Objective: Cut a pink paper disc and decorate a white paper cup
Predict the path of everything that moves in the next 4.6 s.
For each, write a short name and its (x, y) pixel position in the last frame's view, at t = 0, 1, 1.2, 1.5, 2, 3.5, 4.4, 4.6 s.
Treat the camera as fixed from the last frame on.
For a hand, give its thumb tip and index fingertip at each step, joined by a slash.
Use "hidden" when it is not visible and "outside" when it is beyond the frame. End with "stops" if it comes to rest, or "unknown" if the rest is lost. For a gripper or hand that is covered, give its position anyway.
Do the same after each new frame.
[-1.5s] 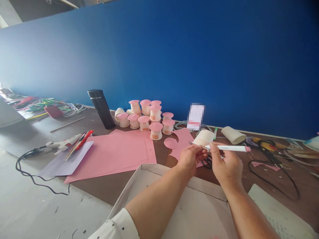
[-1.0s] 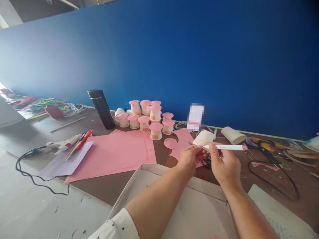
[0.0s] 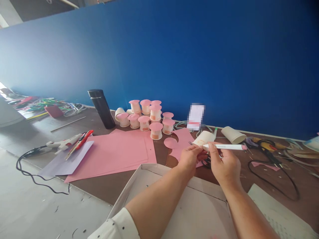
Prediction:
left hand: (204, 145)/(203, 149) (199, 143)/(202, 144) (198, 143)/(202, 144) (198, 143)/(202, 143) (201, 142)/(203, 143) (202, 143)/(204, 145) (204, 143)/(207, 145) (205, 143)/(207, 145)

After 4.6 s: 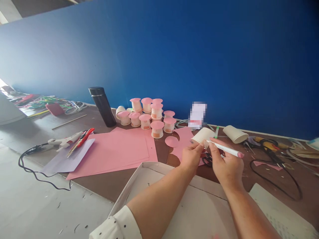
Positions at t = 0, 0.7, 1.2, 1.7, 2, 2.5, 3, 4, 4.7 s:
white marker with pink end: (225, 149) (227, 146) (226, 146) (229, 147) (227, 147) (227, 148) (225, 148) (231, 148) (230, 147)
left hand: (207, 142)/(210, 144) (207, 143)/(210, 145) (205, 143)/(208, 146) (200, 143)/(204, 144) (202, 143)/(205, 144) (205, 143)/(205, 145) (205, 142)/(205, 146) (200, 142)/(203, 143) (202, 142)/(203, 144)

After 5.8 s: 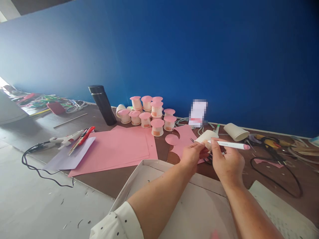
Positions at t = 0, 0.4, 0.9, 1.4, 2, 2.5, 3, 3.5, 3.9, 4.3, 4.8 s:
left hand: (204, 143)/(207, 145) (196, 139)/(200, 139) (197, 139)/(201, 140) (196, 140)/(200, 141) (197, 140)/(200, 141) (203, 139)/(204, 143) (204, 141)/(207, 144) (203, 141)/(207, 145) (203, 140)/(205, 144) (199, 140)/(204, 141) (200, 141)/(205, 142)

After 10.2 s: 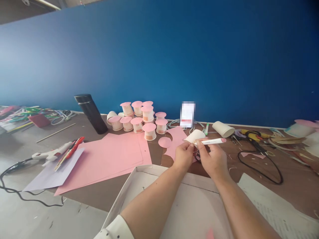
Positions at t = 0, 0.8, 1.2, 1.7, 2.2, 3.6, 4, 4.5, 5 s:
white marker with pink end: (211, 141) (220, 143) (212, 143) (211, 142) (222, 142) (217, 140) stops
left hand: (196, 143)/(197, 148) (188, 140)/(193, 141) (189, 140)/(194, 141) (192, 141)/(197, 143) (189, 140)/(193, 141) (189, 141)/(193, 142) (189, 141)/(193, 142) (190, 141)/(195, 142) (194, 140)/(197, 144)
right hand: (199, 141)/(199, 141) (206, 139)/(204, 138) (200, 141)/(198, 139) (198, 141)/(196, 141) (208, 139)/(206, 138) (203, 140)/(203, 139) stops

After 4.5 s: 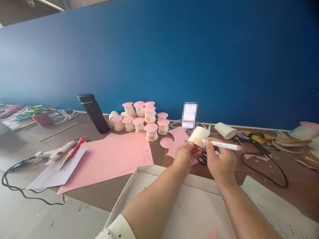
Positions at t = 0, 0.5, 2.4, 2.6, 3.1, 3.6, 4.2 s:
white paper cup: (198, 136) (199, 137) (198, 133) (202, 135) (209, 139) (206, 139) (194, 134)
left hand: (193, 142)/(198, 143) (197, 141)/(199, 145) (190, 139)/(194, 139) (194, 141)/(199, 142) (206, 145)/(207, 147) (209, 148)/(207, 148) (193, 142)/(194, 141)
right hand: (207, 141)/(206, 140) (206, 141)/(205, 140) (212, 138)/(216, 136) (216, 135)/(218, 135) (216, 136)/(219, 136) (213, 137)/(217, 136) (209, 141)/(207, 135)

